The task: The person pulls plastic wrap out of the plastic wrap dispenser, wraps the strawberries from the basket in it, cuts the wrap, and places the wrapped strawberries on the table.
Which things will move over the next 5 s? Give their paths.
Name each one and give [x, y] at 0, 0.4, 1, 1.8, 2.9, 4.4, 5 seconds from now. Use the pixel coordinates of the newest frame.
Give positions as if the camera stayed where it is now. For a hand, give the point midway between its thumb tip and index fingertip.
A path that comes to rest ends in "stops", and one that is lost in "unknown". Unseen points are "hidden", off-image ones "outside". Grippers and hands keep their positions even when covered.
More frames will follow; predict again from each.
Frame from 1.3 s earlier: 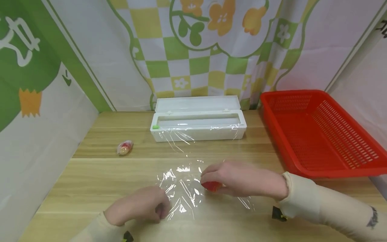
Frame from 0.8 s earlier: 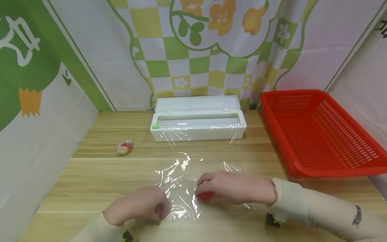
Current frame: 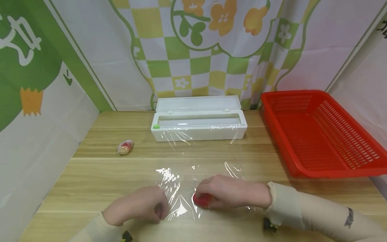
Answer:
left hand: [153, 215] [160, 219] [173, 219] [167, 212] [176, 193] [177, 184] [171, 196]

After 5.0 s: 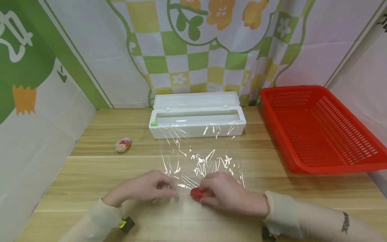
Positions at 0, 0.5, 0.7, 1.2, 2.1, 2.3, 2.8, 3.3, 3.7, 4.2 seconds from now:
left hand: [169, 194] [158, 193] [156, 191] [152, 195] [174, 191] [192, 196] [198, 194] stops
right hand: [195, 196] [196, 195] [196, 194] [196, 193] [195, 193] [195, 193] [196, 191] [209, 190] [224, 194] [237, 187]

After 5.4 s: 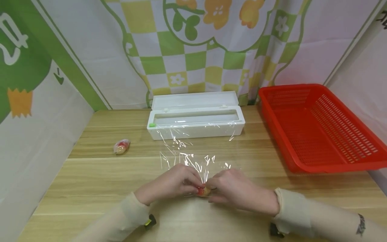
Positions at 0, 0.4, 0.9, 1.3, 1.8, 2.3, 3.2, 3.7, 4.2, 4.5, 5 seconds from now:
red strawberry: [203, 191] [202, 189] [201, 186] [201, 185] [201, 182] [200, 177] [198, 169] [198, 165] [197, 161] [197, 159] [196, 153]
clear plastic wrap sheet: [200, 160] [199, 158] [198, 155] [198, 155] [198, 153] [198, 151] [197, 147] [197, 145] [197, 143] [196, 142] [195, 139]
left hand: [196, 189] [197, 186] [196, 186] [196, 183] [192, 180] [190, 180] [193, 168] [189, 165] [187, 159] [186, 156] [184, 152]
right hand: [202, 194] [198, 189] [199, 185] [199, 176] [200, 183] [198, 177] [197, 165] [197, 164] [196, 158] [194, 160] [193, 153]

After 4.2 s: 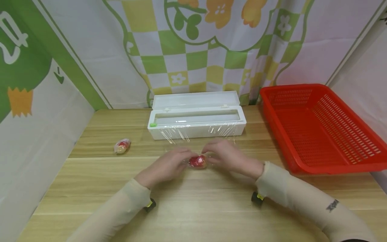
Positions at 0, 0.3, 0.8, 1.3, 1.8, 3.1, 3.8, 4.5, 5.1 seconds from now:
red strawberry: [198, 161] [197, 159] [197, 153] [195, 149] stops
clear plastic wrap sheet: [198, 143] [198, 141] [196, 138] [194, 137] [193, 137] [187, 143] [187, 143] [187, 143] [184, 144]
left hand: [188, 159] [187, 156] [184, 152] [184, 148] [186, 145] [159, 152] [153, 135] [151, 133] [148, 133]
right hand: [197, 158] [195, 160] [194, 153] [194, 147] stops

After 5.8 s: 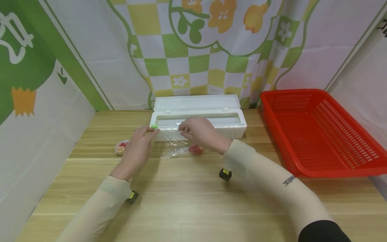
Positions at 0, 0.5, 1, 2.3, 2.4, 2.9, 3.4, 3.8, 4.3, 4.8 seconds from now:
green slide cutter: [154, 126] [154, 126] hidden [171, 128] [171, 127] [187, 127] [208, 125] [224, 124] [242, 123] [243, 123]
right hand: [175, 133] [154, 123] [151, 128] [173, 127] [173, 127] [186, 126] [210, 123] [221, 124] [240, 121] unknown

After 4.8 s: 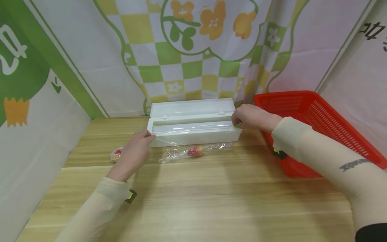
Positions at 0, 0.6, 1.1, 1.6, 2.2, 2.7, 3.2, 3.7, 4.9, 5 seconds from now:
red strawberry: [195, 152] [195, 152] [195, 152] [195, 151] [194, 151] [195, 157] [196, 163] [200, 169] [206, 177] [207, 177]
clear plastic wrap sheet: [190, 149] [190, 149] [190, 149] [186, 149] [185, 149] [187, 151] [189, 154] [194, 160] [204, 164] [205, 165]
left hand: [146, 140] [145, 140] [145, 140] [146, 140] [145, 140] [144, 139] [156, 143] [183, 165] [201, 177] [201, 176]

